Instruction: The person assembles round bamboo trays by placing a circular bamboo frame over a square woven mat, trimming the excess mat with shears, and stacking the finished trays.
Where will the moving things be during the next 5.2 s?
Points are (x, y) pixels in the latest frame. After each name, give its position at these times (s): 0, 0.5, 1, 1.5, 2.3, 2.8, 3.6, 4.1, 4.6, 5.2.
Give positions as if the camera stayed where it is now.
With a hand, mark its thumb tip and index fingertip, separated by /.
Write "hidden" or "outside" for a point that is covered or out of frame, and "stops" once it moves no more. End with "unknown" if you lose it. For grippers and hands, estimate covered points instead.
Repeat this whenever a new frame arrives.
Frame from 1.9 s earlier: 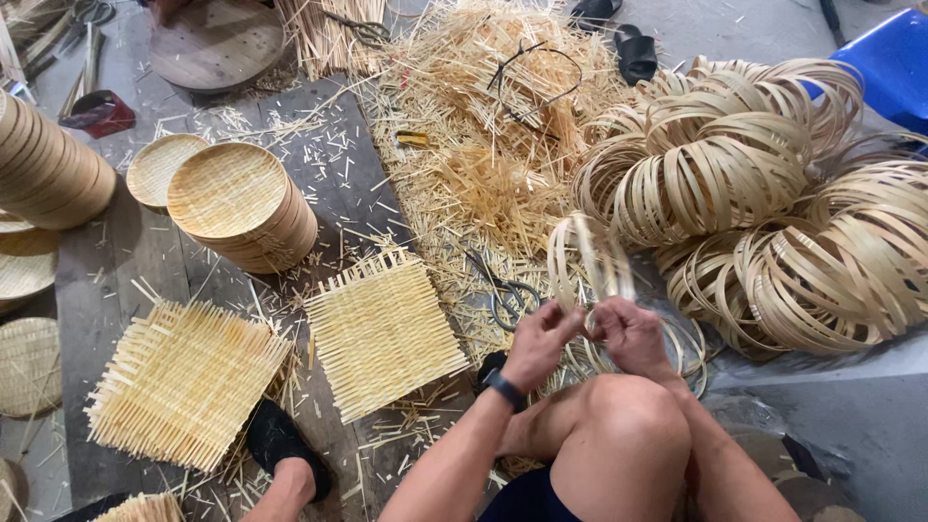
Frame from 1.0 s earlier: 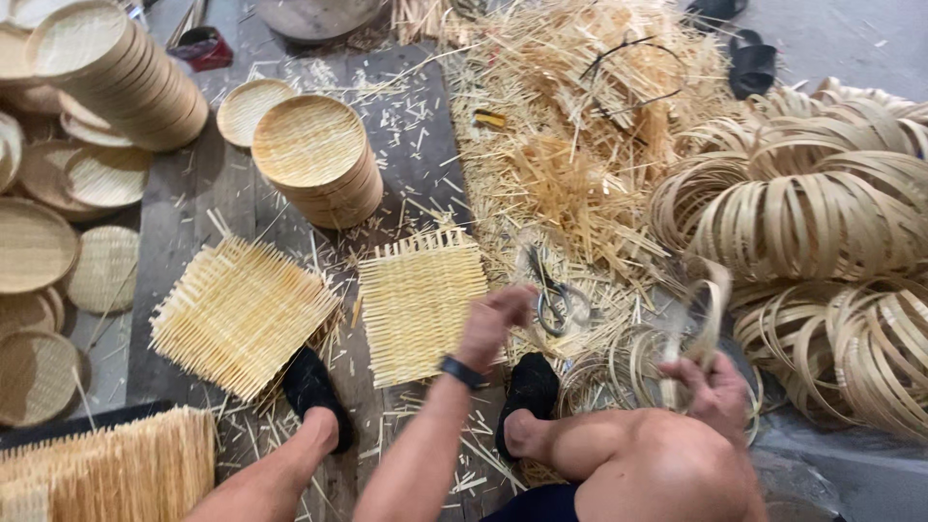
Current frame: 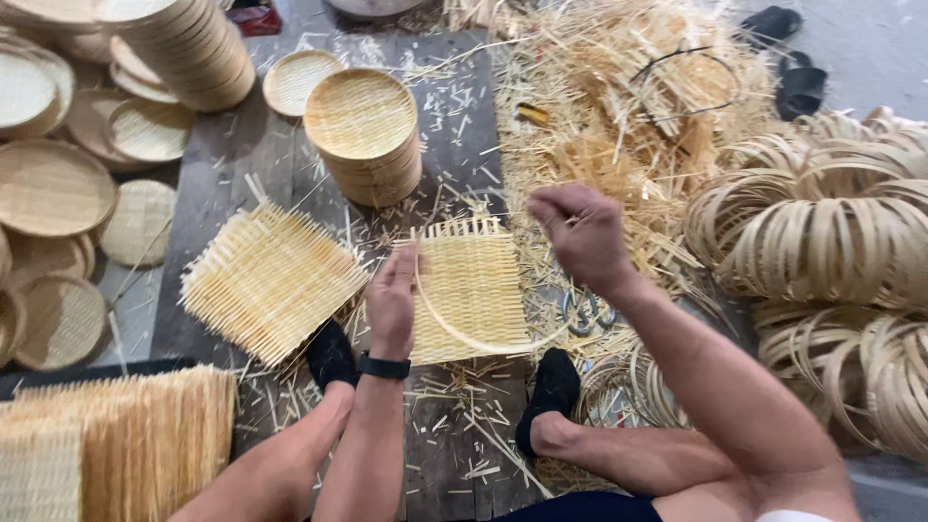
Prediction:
bamboo hoop frame: (493, 278) (544, 338) (553, 385) (520, 348) (484, 308) (459, 285) (454, 303) (457, 305) (454, 313) (451, 314)
left hand: (401, 251)/(420, 249) (473, 275)/(490, 289) (466, 261)/(505, 303) (451, 262)/(469, 285) (408, 246)/(409, 279) (377, 264)/(395, 273) (407, 309)/(401, 309) (409, 305)/(401, 307) (407, 316)/(399, 315) (404, 315)/(397, 317)
right hand: (528, 209)/(524, 205) (508, 286)/(504, 275) (490, 313)/(496, 308) (493, 269)/(505, 251) (546, 238)/(534, 273) (527, 265)/(525, 258) (501, 294)/(504, 287) (509, 298)/(509, 298) (503, 300)/(505, 294) (503, 302)/(506, 294)

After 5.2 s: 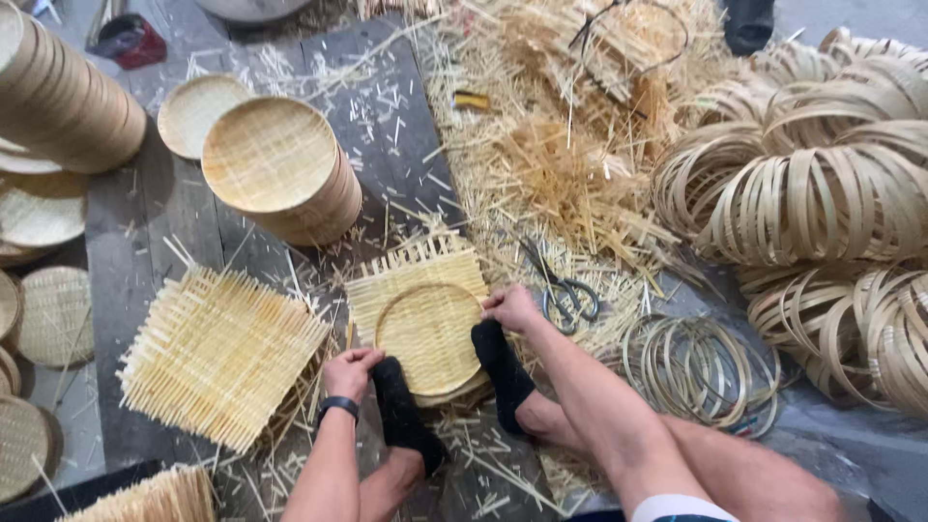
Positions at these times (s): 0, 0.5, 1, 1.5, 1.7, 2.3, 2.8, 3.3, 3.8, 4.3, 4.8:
bamboo hoop frame: (431, 339) (438, 327) (437, 319) (428, 325) (428, 332) (423, 335) (440, 341) (441, 343) (446, 330) (441, 347) (450, 352)
woven bamboo mat: (426, 328) (435, 319) (434, 312) (428, 324) (428, 331) (423, 334) (440, 340) (440, 343) (446, 331) (441, 347) (450, 349)
left hand: (381, 351)/(374, 352) (404, 276)/(401, 275) (405, 273)/(404, 273) (406, 274)/(406, 274) (405, 274)/(405, 283) (406, 276)/(395, 294) (393, 307)/(382, 302) (389, 331)/(393, 336) (417, 317)/(407, 309) (453, 399)/(458, 389) (362, 359)/(355, 357)
right hand: (483, 316)/(485, 306) (414, 394)/(402, 349) (416, 372)/(402, 337) (421, 274)/(422, 261) (421, 269)/(427, 278) (435, 269)/(442, 290) (393, 284)/(407, 288) (384, 297)/(411, 296) (521, 274)/(525, 269) (491, 345)/(484, 314) (445, 383)/(413, 328)

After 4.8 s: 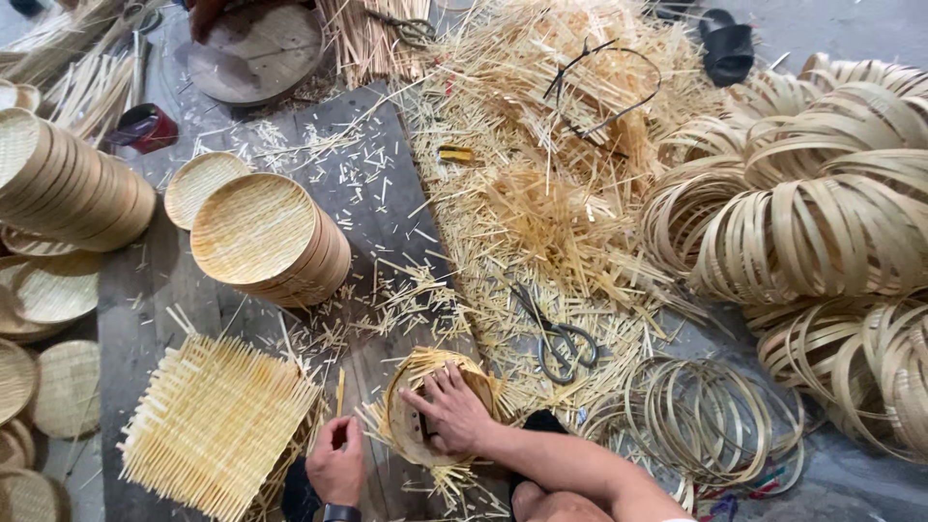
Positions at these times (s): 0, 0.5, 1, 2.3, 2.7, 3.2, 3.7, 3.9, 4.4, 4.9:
bamboo hoop frame: (441, 409) (436, 413) (453, 403) (424, 395) (419, 400) (422, 394) (429, 399) (432, 399) (433, 401) (437, 406)
woven bamboo mat: (441, 406) (436, 410) (453, 400) (426, 391) (418, 397) (421, 391) (428, 395) (431, 397) stops
round wooden mold with block base: (435, 413) (432, 416) (449, 406) (426, 397) (421, 404) (423, 395) (430, 398) (432, 399) (434, 400) (438, 405)
large metal shears: (555, 336) (555, 336) (555, 336) (561, 366) (478, 400) (544, 425) (524, 398) (504, 383) (497, 376) (495, 378)
left hand: (353, 419)/(346, 417) (341, 423)/(334, 421) (327, 415)/(319, 416) (451, 414)/(392, 380) (453, 419)/(393, 384) (459, 386)/(386, 406) (466, 391)/(390, 405) (466, 394)/(393, 406) (468, 404)/(396, 401) (470, 413)/(399, 394)
right hand: (438, 441)/(402, 386) (414, 454)/(399, 386) (430, 439)/(420, 374) (552, 389)/(560, 389) (465, 415)/(476, 423) (530, 443)/(552, 417) (529, 406)/(547, 402) (507, 402)/(534, 382) (500, 386)/(525, 369) (496, 391)/(513, 359)

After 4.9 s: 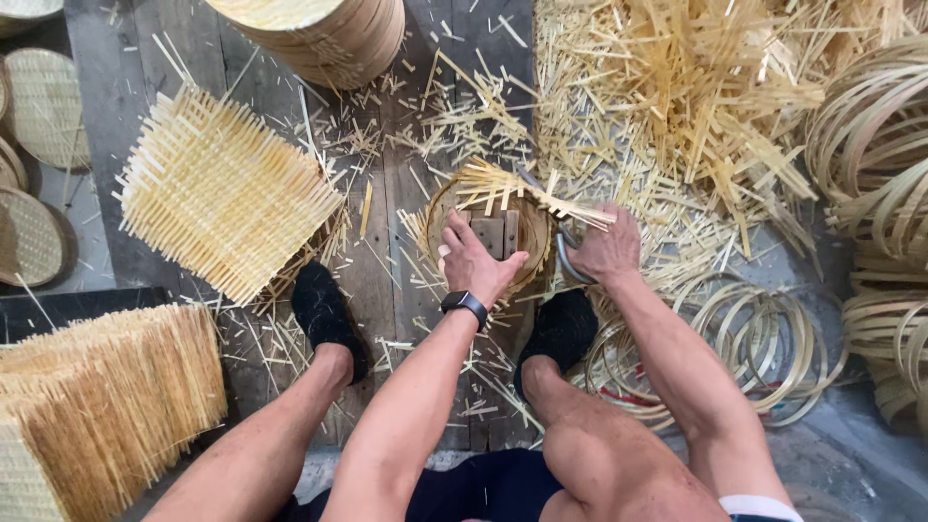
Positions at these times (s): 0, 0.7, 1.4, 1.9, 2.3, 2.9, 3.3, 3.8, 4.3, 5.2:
bamboo hoop frame: (487, 235) (490, 235) (500, 238) (495, 242) (495, 243) (493, 249) (492, 252) (485, 258) (487, 251) (484, 260)
woven bamboo mat: (487, 231) (490, 232) (500, 237) (495, 242) (495, 243) (493, 249) (492, 252) (485, 258) (487, 251) (484, 260)
round wooden mold with block base: (489, 235) (491, 238) (503, 244) (498, 245) (498, 246) (495, 249) (495, 252) (488, 261) (490, 255) (485, 262)
large metal shears: (560, 220) (584, 271) (585, 246) (579, 235) (579, 230) (569, 234) (558, 232) (562, 239) stops
left hand: (522, 255)/(447, 208) (524, 252)/(446, 216) (526, 268)/(462, 213) (509, 285)/(481, 204) (495, 292)/(498, 207) (509, 285)/(464, 208) (496, 298)/(485, 209) (481, 291)/(502, 219) (506, 287)/(456, 220) (502, 301)/(469, 219)
right hand: (556, 236)/(591, 207) (578, 294)/(608, 276) (584, 264)/(620, 256) (580, 238)/(619, 233) (587, 240)/(622, 236) (584, 232)/(604, 228) (568, 235)/(597, 225) (577, 235)/(596, 224) (581, 234)/(605, 232) (575, 231)/(596, 230)

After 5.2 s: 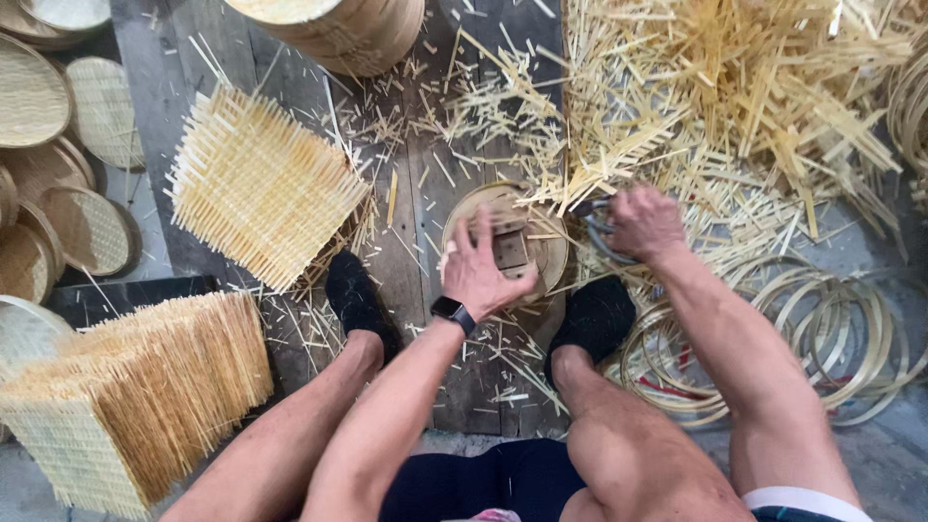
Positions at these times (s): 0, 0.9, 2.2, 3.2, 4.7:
bamboo hoop frame: (505, 245) (507, 247) (513, 247) (516, 255) (525, 193)
woven bamboo mat: (505, 245) (507, 247) (513, 247) (516, 255) (525, 193)
round wooden mold with block base: (506, 246) (508, 251) (513, 254) (518, 260) (541, 217)
large metal shears: (596, 225) (599, 206) (685, 156) stops
left hand: (524, 286)/(488, 204) (518, 292)/(510, 209) (513, 198)/(509, 181) (464, 238)/(456, 232) (519, 219)/(506, 186)
right hand: (605, 213)/(629, 211) (603, 212)/(627, 214) (573, 227)/(581, 216) (582, 252)/(583, 243) (541, 221)/(565, 191)

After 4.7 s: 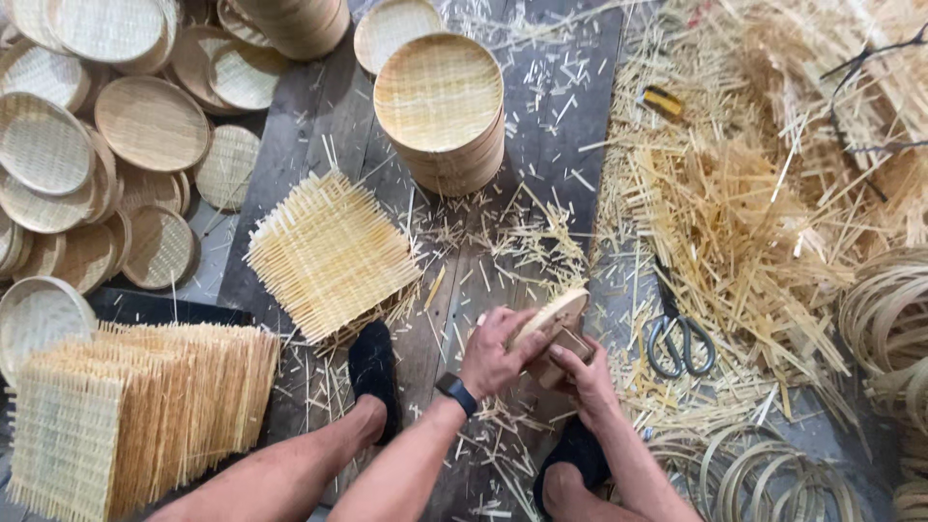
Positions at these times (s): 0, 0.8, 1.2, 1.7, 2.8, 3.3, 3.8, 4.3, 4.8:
bamboo hoop frame: (548, 320) (565, 316) (506, 320) (505, 331) (510, 141) (424, 83) stops
woven bamboo mat: (548, 320) (565, 316) (506, 320) (505, 331) (510, 141) (424, 83) stops
round wooden mold with block base: (557, 342) (571, 335) (613, 360) (657, 374) (661, 370) (661, 367) (660, 367) (640, 349) (518, 327)
left hand: (542, 335)/(536, 308) (549, 320)/(545, 309) (456, 300)/(457, 305) (470, 371)/(462, 364) (471, 214)/(476, 215) (415, 148)/(430, 148) (422, 150)/(432, 149) (512, 283)/(505, 286) (468, 307)/(470, 309)
right hand: (556, 347)/(578, 332) (581, 333)/(569, 324) (619, 367)/(653, 349) (635, 381)/(702, 357) (639, 376)/(707, 355) (637, 375)/(705, 350) (637, 375)/(705, 350) (638, 358)/(687, 333) (555, 343)/(548, 346)

